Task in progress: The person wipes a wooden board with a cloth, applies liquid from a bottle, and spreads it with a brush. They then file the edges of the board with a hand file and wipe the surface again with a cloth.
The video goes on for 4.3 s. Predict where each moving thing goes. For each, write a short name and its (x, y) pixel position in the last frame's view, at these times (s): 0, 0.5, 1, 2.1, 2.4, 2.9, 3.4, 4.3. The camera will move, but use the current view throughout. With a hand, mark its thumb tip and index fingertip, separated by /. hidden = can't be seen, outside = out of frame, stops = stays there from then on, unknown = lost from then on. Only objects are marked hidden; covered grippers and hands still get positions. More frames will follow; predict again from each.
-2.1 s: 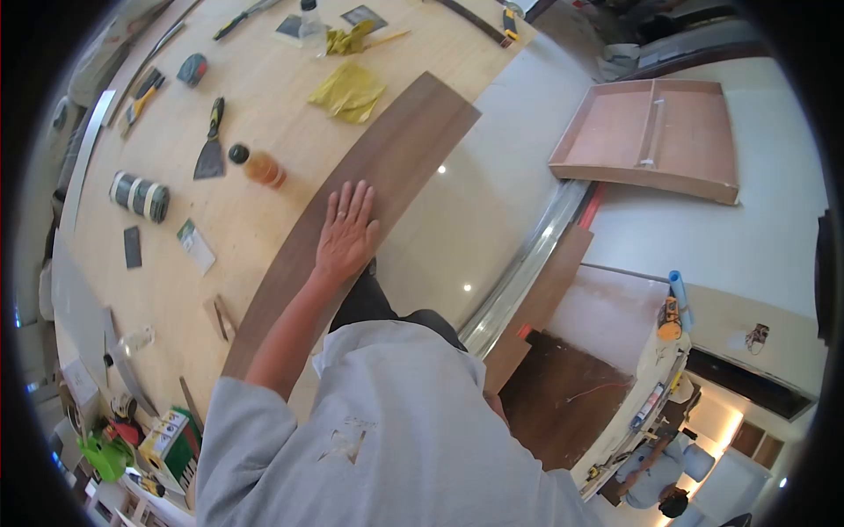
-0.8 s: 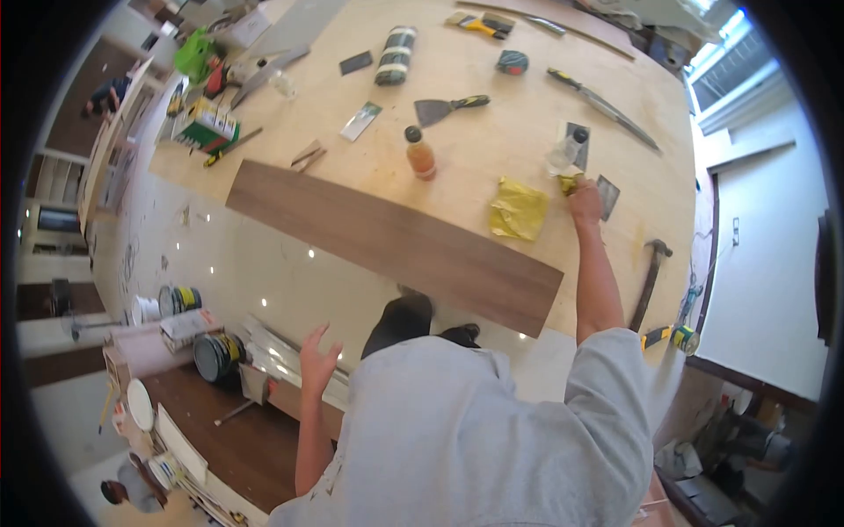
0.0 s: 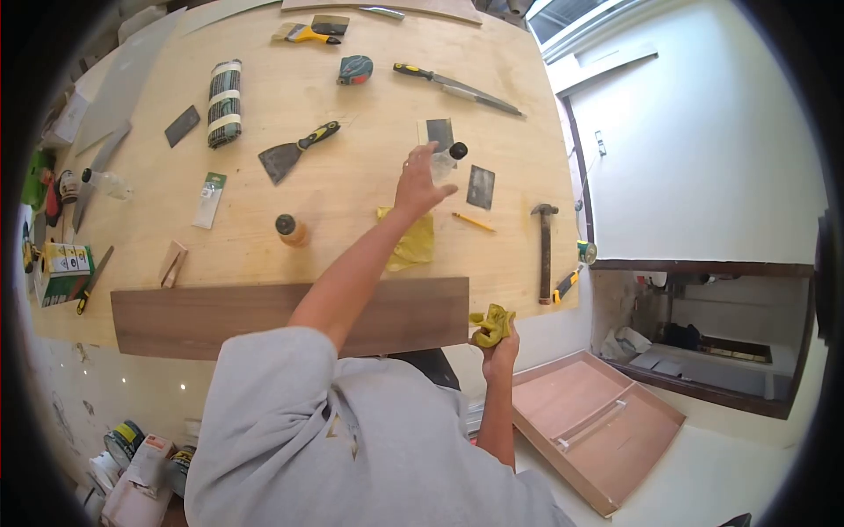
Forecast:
crumpled dark yellow cloth: (492, 324) (482, 296) (431, 324) (442, 304) (439, 317) (432, 331) (469, 332) (455, 283)
clear bottle with black cap: (443, 162) (401, 305) (408, 340) (380, 239) (367, 184) stops
left hand: (454, 182)/(435, 145) (402, 323)/(405, 296) (397, 357)/(409, 334) (398, 255)/(380, 223) (388, 192)/(359, 162) (379, 192)/(354, 162) (322, 341)/(327, 329) (354, 458)/(342, 452)
right hand: (514, 315)/(493, 312) (491, 292)/(483, 288) (439, 320)/(427, 314) (447, 321)/(446, 303) (445, 334)/(442, 318) (448, 350)/(436, 327) (476, 349)/(472, 331) (464, 309)/(453, 294)

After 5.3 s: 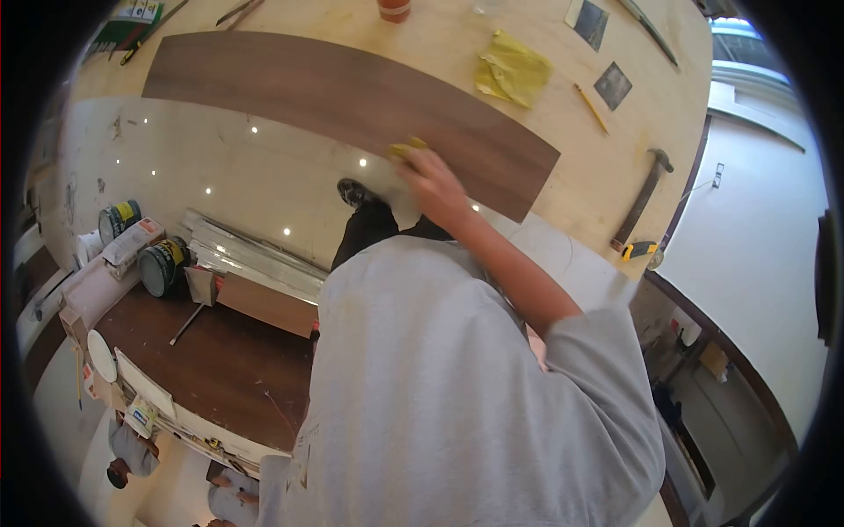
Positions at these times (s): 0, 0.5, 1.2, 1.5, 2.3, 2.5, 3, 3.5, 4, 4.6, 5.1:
crumpled dark yellow cloth: (406, 150) (486, 168) (539, 137) (385, 72) (267, 106) (234, 100) (287, 71) (279, 90) (239, 92) (193, 90) (266, 99)
left hand: (333, 332)/(327, 322) (289, 321)/(285, 314) (307, 336)/(303, 332) (291, 293)/(283, 288) (295, 328)/(290, 322) (264, 323)/(261, 316) (238, 298)/(235, 296) (238, 307)/(239, 305) (247, 299)/(245, 293) (239, 304)/(239, 302) (243, 312)/(245, 305)
right hand: (410, 176)/(396, 160) (480, 182)/(479, 167) (521, 141)/(525, 122) (388, 98)/(381, 76) (274, 132)/(262, 118) (247, 117)/(232, 104) (285, 96)/(277, 77) (286, 101)/(276, 82) (247, 95)/(234, 79) (200, 104)/(190, 92) (274, 119)/(260, 93)

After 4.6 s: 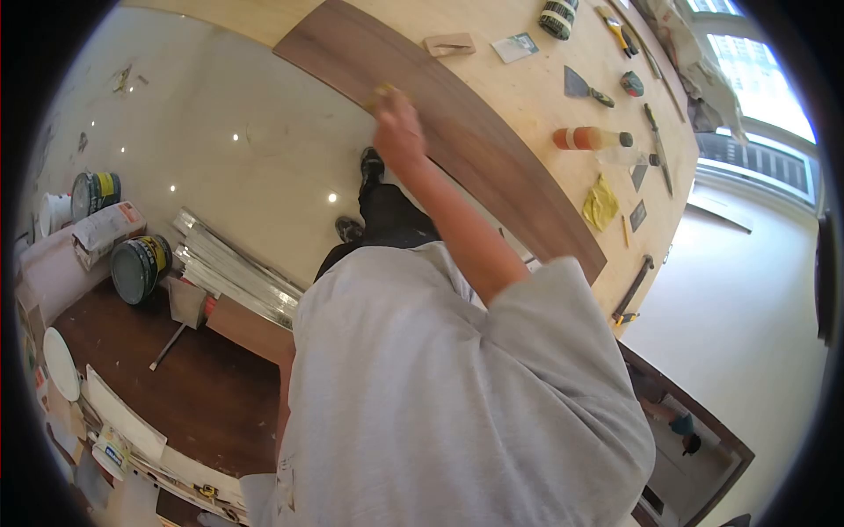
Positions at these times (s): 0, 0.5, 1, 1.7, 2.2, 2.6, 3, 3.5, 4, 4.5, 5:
crumpled dark yellow cloth: (381, 97) (472, 166) (342, 65) (334, 66) (310, 27) (309, 8) (308, 6) (499, 149) (495, 120) (488, 118) (499, 101)
left hand: (298, 346)/(292, 342) (303, 355)/(300, 347) (250, 350)/(248, 340) (167, 276)/(157, 255) (177, 284)/(178, 283) (163, 266)/(164, 257) (157, 237)/(161, 224) (144, 204)/(148, 194) (225, 50)/(233, 41) (327, 66)/(360, 49) (324, 68)/(360, 44)
right hand: (384, 120)/(375, 97) (470, 188)/(471, 159) (349, 96)/(336, 63) (338, 88)/(326, 61) (323, 44)/(311, 18) (311, 30)/(309, 5) (281, 27)/(308, 5) (470, 131)/(496, 143) (468, 126)/(493, 123) (458, 126)/(485, 119) (471, 101)/(492, 102)

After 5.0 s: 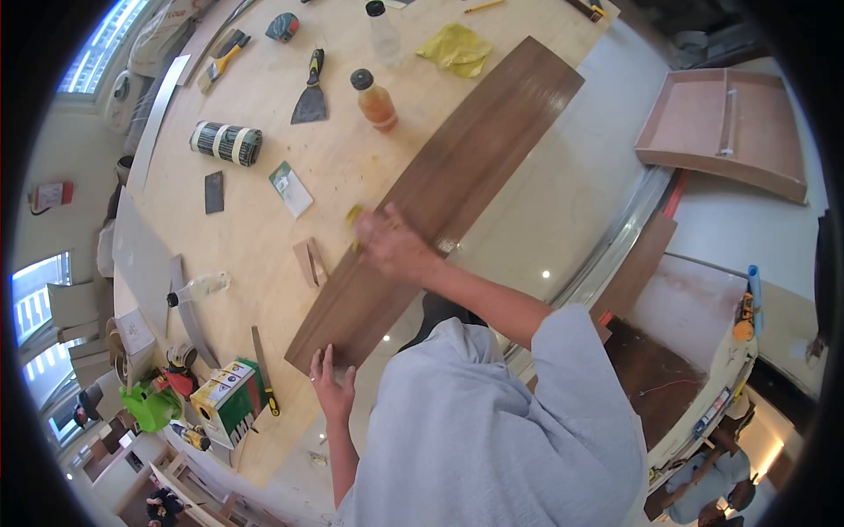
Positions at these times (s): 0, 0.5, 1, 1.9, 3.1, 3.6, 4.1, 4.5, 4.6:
long brown wooden board: (429, 200) (429, 200) (410, 210) (478, 146) (435, 183) (382, 215) (364, 252) (378, 228) (388, 210)
crumpled dark yellow cloth: (357, 223) (498, 98) (458, 168) (531, 108) (554, 18) (342, 249) (319, 292) (304, 321) (325, 274)
left hand: (352, 372)/(328, 348) (345, 385)/(316, 390) (331, 360)/(341, 350) (413, 327)/(422, 315) (355, 277)/(369, 289) (358, 332)/(365, 324) (450, 411)/(448, 409) (345, 384)/(313, 394) (324, 356)/(286, 358)
right hand: (365, 256)/(360, 229) (478, 120)/(495, 96) (469, 205)/(463, 177) (558, 123)/(547, 98) (571, 22)/(562, 15) (350, 294)/(317, 263) (282, 407)/(254, 405) (318, 336)/(288, 331) (344, 295)/(312, 279)

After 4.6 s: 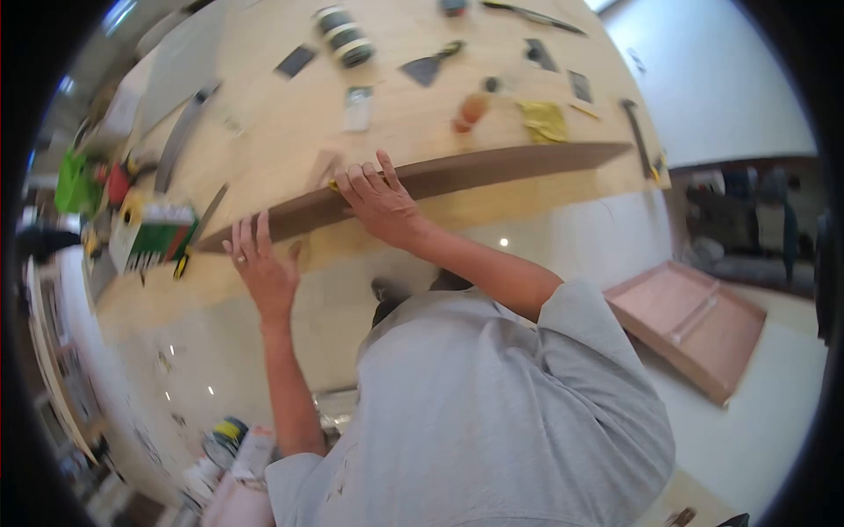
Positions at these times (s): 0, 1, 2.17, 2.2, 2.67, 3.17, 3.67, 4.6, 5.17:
long brown wooden board: (422, 179) (452, 182) (423, 203) (421, 204) (414, 202) (424, 202) (432, 198) (390, 215) (355, 179)
crumpled dark yellow cloth: (338, 184) (630, 132) (493, 103) (486, 105) (372, 66) (344, 80) stops
yellow-handled paint brush: outside outside outside outside outside outside outside (424, 83) (442, 218)
left hand: (290, 241)/(265, 212) (507, 185)/(496, 161) (397, 209)/(381, 186) (389, 213)/(372, 190) (327, 223)/(308, 207) (304, 219)/(315, 195) (298, 212)/(315, 183) (248, 253)/(256, 234) (194, 238)/(185, 223)
right hand: (349, 206)/(344, 171) (654, 126)/(647, 127) (497, 96)/(493, 87) (491, 99)/(487, 89) (368, 59)/(366, 58) (355, 16)/(358, 20) outside outside (437, 248)/(443, 232)

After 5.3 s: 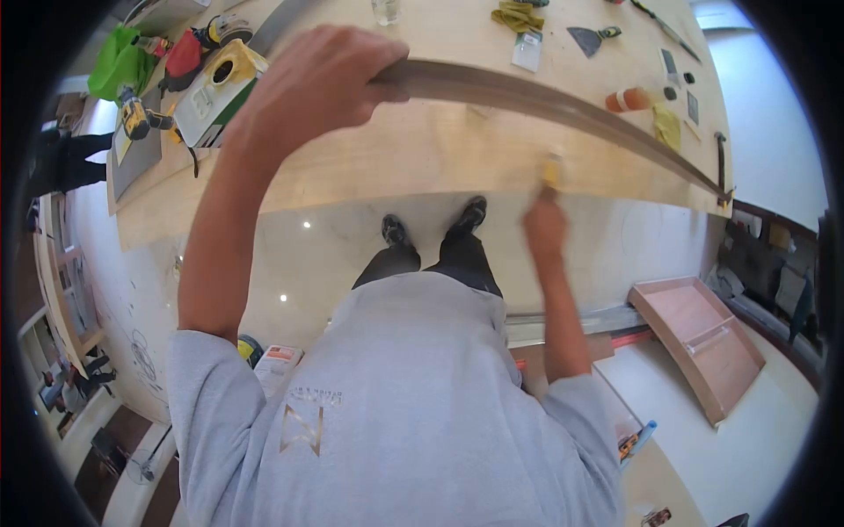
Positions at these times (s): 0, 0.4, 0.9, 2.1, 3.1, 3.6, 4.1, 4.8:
long brown wooden board: (574, 113) (593, 138) (620, 157) (656, 121) (660, 104) (632, 97) (588, 113) (588, 127)
yellow-handled paint brush: (551, 174) (413, 116) (386, 166) (602, 177) (594, 151) (691, 243) (682, 238) (594, 188)
left hand: (392, 95)/(383, 66) (402, 79)/(382, 56) (407, 103)/(395, 65) (492, 6)/outside outside outside (381, 108)/(381, 84) (407, 126)/(402, 107)
right hand: (530, 208)/(536, 194) (412, 161)/(411, 153) (414, 194)/(412, 180) (621, 200)/(615, 195) (591, 182)/(593, 176) (687, 247)/(683, 248) (683, 252)/(680, 251) (612, 197)/(608, 191)

